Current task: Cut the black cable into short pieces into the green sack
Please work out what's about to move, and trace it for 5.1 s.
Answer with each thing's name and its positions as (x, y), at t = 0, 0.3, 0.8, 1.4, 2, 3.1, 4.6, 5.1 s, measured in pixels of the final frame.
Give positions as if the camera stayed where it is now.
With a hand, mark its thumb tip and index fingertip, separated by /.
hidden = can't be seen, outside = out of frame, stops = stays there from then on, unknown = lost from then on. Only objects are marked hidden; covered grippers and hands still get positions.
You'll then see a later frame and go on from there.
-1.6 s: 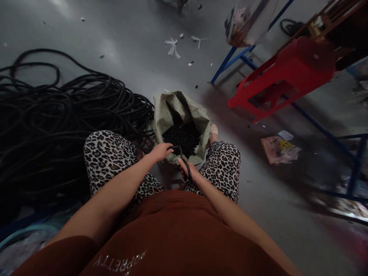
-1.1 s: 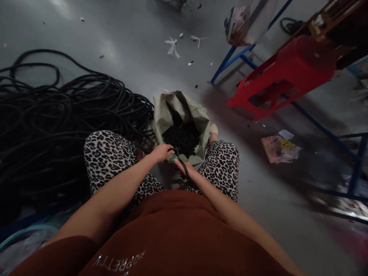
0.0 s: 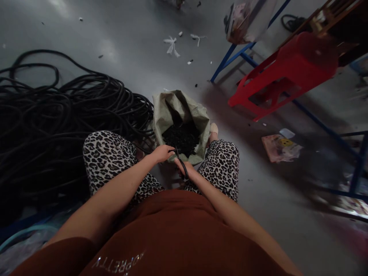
black-handled scissors: (181, 161) (183, 159) (187, 159) (186, 159) (186, 158) (184, 158) (185, 160) (172, 162)
black cable: (174, 150) (174, 149) (174, 147) (173, 149) (172, 146) (173, 147) (172, 142) (164, 134)
left hand: (174, 153)/(176, 151) (174, 151)/(175, 149) (170, 149)/(173, 148) (170, 149)/(171, 150) (169, 148)/(170, 148) (170, 150)/(173, 149) (170, 144)/(172, 143) (166, 134)/(168, 134)
right hand: (175, 159)/(176, 170) (177, 157)/(178, 168) (181, 155)/(181, 166) (180, 158)/(181, 168) (180, 156)/(181, 167) (178, 156)/(179, 166) (178, 159)/(181, 169) (168, 166)/(177, 166)

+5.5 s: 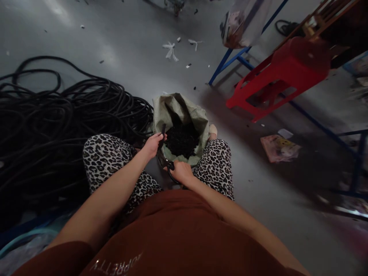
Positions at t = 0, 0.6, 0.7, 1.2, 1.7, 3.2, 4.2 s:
black-handled scissors: (168, 165) (169, 166) (169, 167) (169, 168) (170, 168) (193, 156) (186, 160)
black cable: (163, 136) (162, 136) (162, 136) (162, 136) (163, 136) (173, 142) (175, 149)
left hand: (165, 134)/(166, 136) (165, 134)/(166, 135) (165, 134)/(166, 135) (165, 134)/(165, 135) (166, 134)/(166, 136) (172, 146)/(173, 142) (174, 153)/(176, 149)
right hand: (165, 168)/(173, 167) (166, 171)/(174, 168) (165, 171)/(174, 169) (166, 172)/(174, 169) (166, 172)/(174, 169) (186, 156)/(188, 164) (178, 158)/(180, 166)

